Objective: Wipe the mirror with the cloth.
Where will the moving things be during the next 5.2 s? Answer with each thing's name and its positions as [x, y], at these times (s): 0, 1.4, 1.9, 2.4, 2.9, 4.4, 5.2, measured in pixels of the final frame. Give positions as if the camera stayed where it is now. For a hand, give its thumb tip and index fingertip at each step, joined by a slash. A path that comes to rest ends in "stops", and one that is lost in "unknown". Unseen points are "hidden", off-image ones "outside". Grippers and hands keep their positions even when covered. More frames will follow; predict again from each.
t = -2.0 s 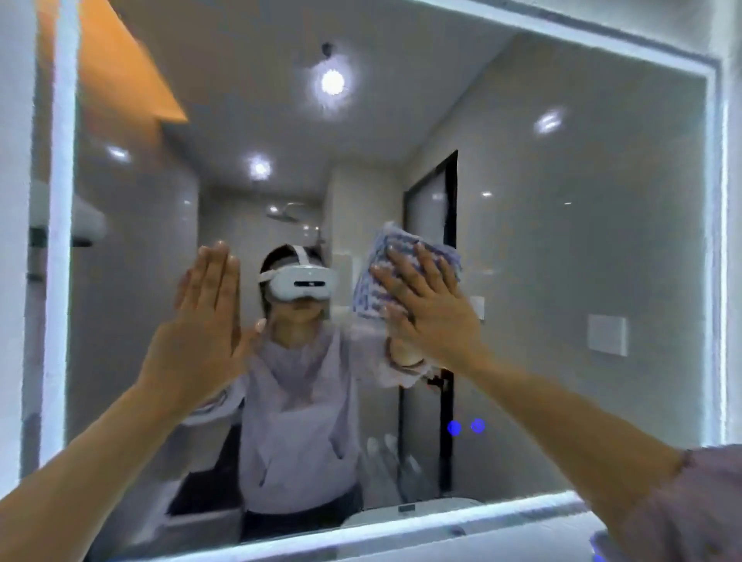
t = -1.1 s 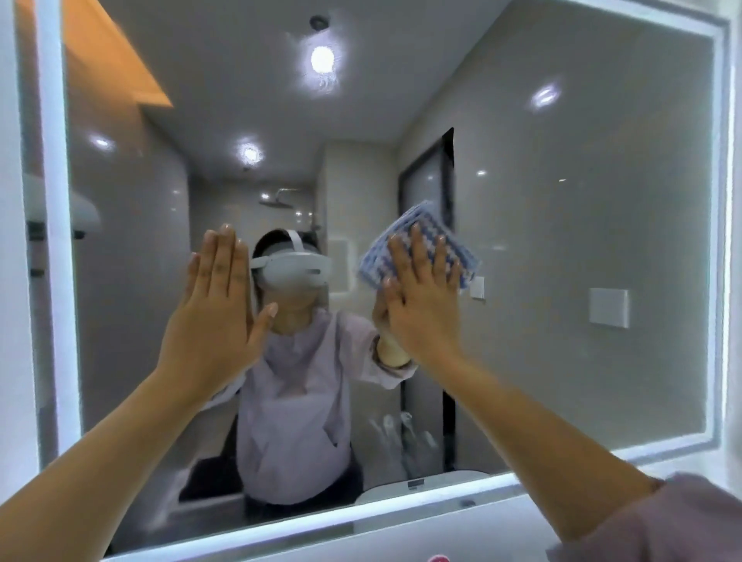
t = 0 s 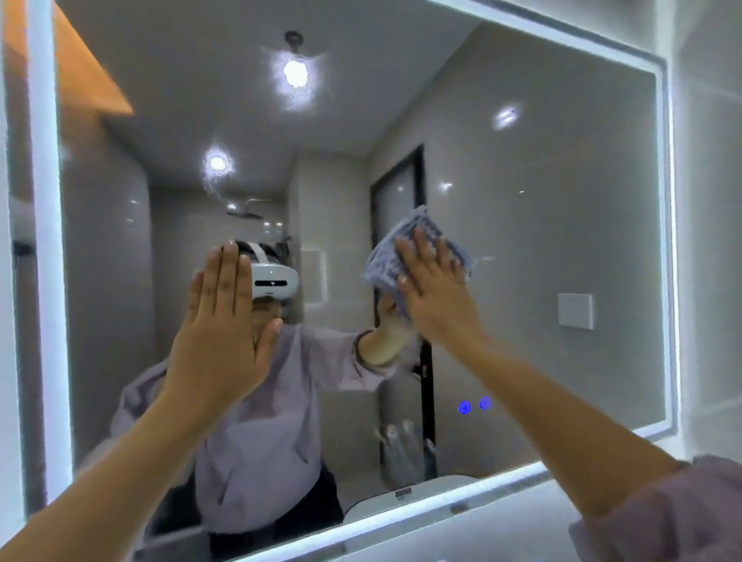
blue and white striped cloth: [419, 257] [476, 240] [470, 339] [465, 335] [481, 303] [430, 306] [419, 351]
left hand: [277, 317]/[238, 257] [308, 361]/[270, 326] [313, 376]/[274, 322] [319, 371]/[265, 329] [323, 372]/[274, 325] [323, 371]/[273, 330] [323, 378]/[278, 326]
right hand: [400, 273]/[404, 235] [461, 270]/[457, 225] [465, 363]/[440, 340] [454, 365]/[436, 331] [461, 331]/[458, 294] [415, 334]/[407, 296] [412, 383]/[398, 345]

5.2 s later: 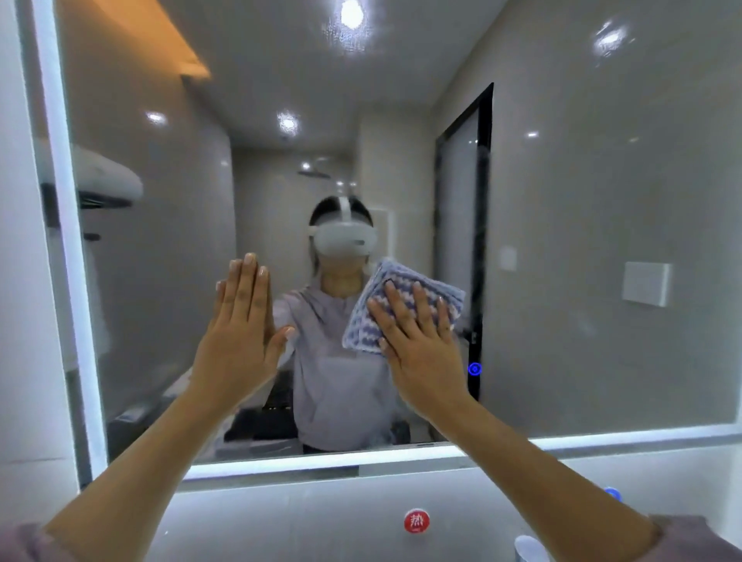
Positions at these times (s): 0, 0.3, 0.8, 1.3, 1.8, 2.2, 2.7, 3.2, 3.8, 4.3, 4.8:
blue and white striped cloth: [402, 308] [391, 451] [354, 464] [465, 427] [423, 395] [367, 441] [526, 399] [501, 337] [541, 352] [557, 374] [596, 310]
left hand: [292, 322]/[256, 272] [291, 324]/[255, 273] [292, 322]/[255, 272] [292, 325]/[256, 271] [290, 323]/[256, 273] [293, 323]/[257, 272] [290, 324]/[260, 270] [302, 322]/[269, 278] [413, 362]/[389, 318] [504, 365]/[446, 330] [486, 374]/[437, 339]
right hand: [391, 339]/[381, 300] [420, 509]/[372, 462] [355, 477]/[333, 447] [448, 434]/[469, 411] [414, 418]/[412, 379] [355, 477]/[338, 437] [512, 420]/[525, 399] [492, 352]/[495, 317] [538, 376]/[523, 344] [553, 413]/[534, 372] [575, 338]/[580, 297]

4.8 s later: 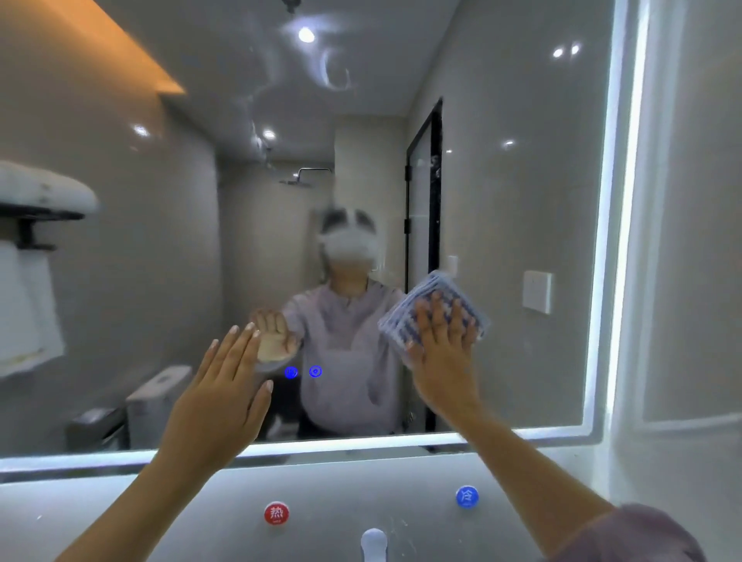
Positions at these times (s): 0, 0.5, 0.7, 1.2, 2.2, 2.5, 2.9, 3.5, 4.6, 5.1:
blue and white striped cloth: [434, 317] [474, 329] [428, 387] [485, 371] [377, 442] [469, 396] [469, 387] [466, 369] [536, 273] [467, 282]
left hand: [269, 375]/[250, 343] [287, 364]/[278, 322] [302, 372]/[292, 333] [316, 387]/[307, 348] [377, 349]/[349, 299] [375, 348]/[350, 300] [376, 346]/[352, 299] [375, 348]/[349, 303] stops
right hand: [413, 344]/[422, 306] [457, 350]/[476, 314] [411, 411]/[417, 376] [464, 390]/[485, 360] [356, 488]/[354, 444] [457, 422]/[457, 389] [446, 413]/[457, 377] [445, 394]/[449, 363] [510, 261]/[547, 251] [451, 305]/[453, 270]

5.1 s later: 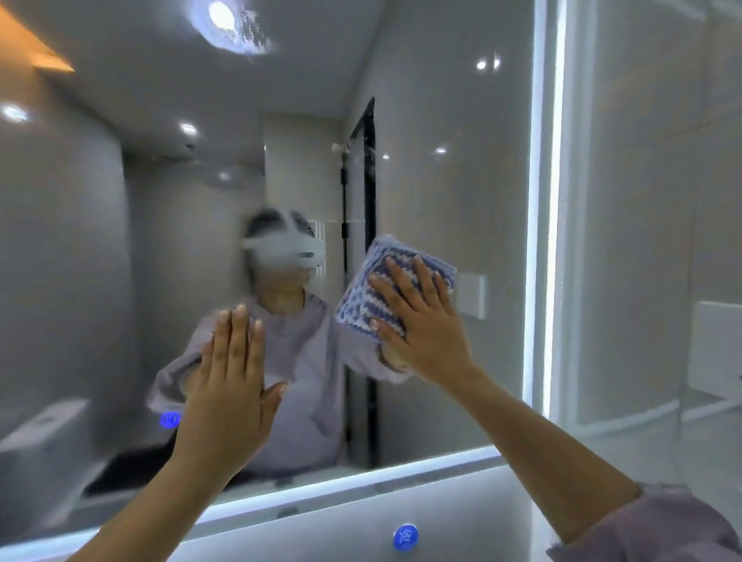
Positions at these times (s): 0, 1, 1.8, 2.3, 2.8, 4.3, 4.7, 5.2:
blue and white striped cloth: [395, 290] [295, 208] [374, 156] [409, 178] [272, 182] [143, 176] [284, 110] [67, 60]
left hand: [284, 379]/[251, 326] [283, 381]/[253, 326] [283, 380]/[255, 327] [283, 380]/[254, 326] [281, 381]/[254, 329] outside outside outside
right hand: [378, 317]/[380, 275] [274, 240]/[270, 190] [351, 168]/[373, 131] [393, 190]/[407, 149] [246, 213]/[244, 163] [119, 209]/[91, 151] [258, 125]/[263, 72] [33, 92]/[13, 23]

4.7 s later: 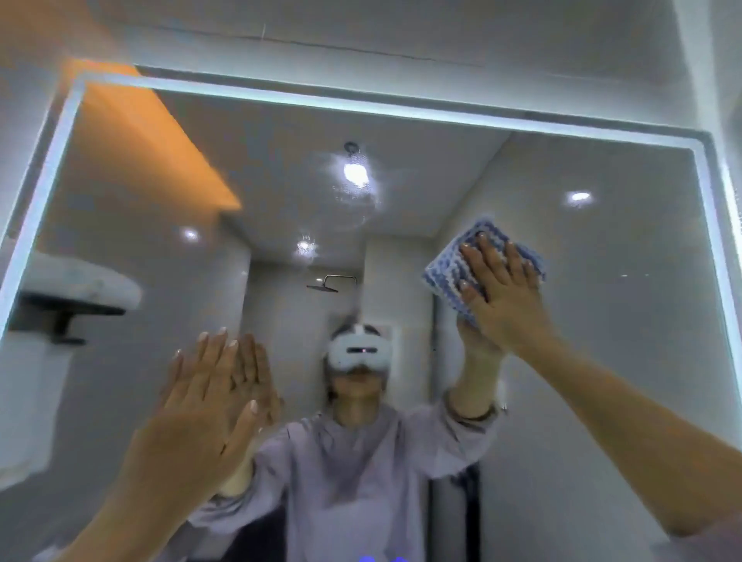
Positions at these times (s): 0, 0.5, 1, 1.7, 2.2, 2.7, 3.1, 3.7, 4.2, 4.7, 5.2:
blue and white striped cloth: [485, 269] [340, 239] [431, 190] [277, 232] [252, 209] [361, 188] [214, 232] [284, 303] [343, 428] [336, 505] [399, 497]
left hand: [255, 387]/[224, 350] [229, 379]/[200, 341] [231, 393]/[197, 354] [198, 373]/[195, 347] [101, 342]/[77, 289] [98, 377]/[78, 328] [73, 398]/[52, 349] [42, 473]/[23, 402] outside/[99, 484] outside/[152, 546] outside/[199, 535]
right hand: [462, 280]/[468, 241] [315, 260]/[314, 218] [409, 196]/[419, 163] [262, 255]/[252, 215] [228, 234]/[229, 193] [338, 199]/[351, 164] [184, 260]/[185, 219] [258, 337]/[263, 293] [324, 470]/[314, 415] [323, 558]/[302, 504] [379, 545]/[366, 487]

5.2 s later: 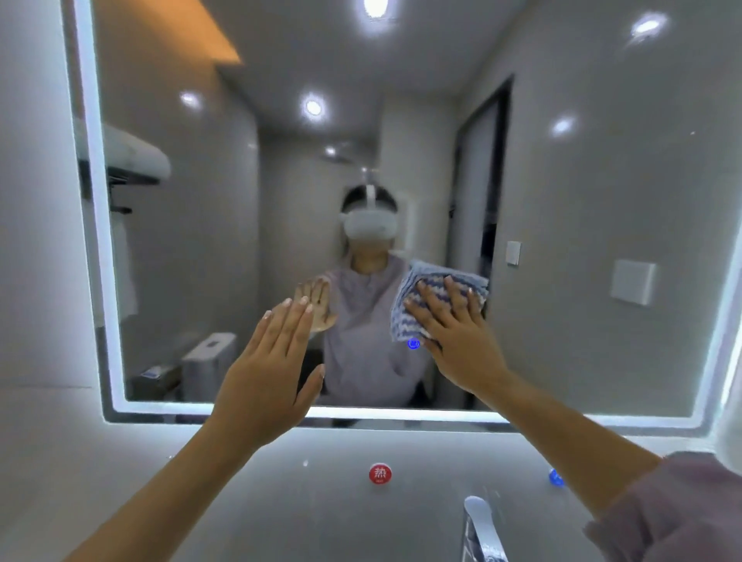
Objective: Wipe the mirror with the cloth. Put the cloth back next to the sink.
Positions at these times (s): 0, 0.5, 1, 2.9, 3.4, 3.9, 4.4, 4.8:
blue and white striped cloth: [438, 304] [527, 316] [576, 316] outside outside outside outside outside
left hand: [327, 363]/[306, 316] [386, 366]/[364, 318] [434, 360]/[408, 314] outside outside outside outside outside
right hand: [423, 332]/[413, 298] [504, 341]/[505, 305] [559, 341]/[560, 311] outside outside outside outside outside

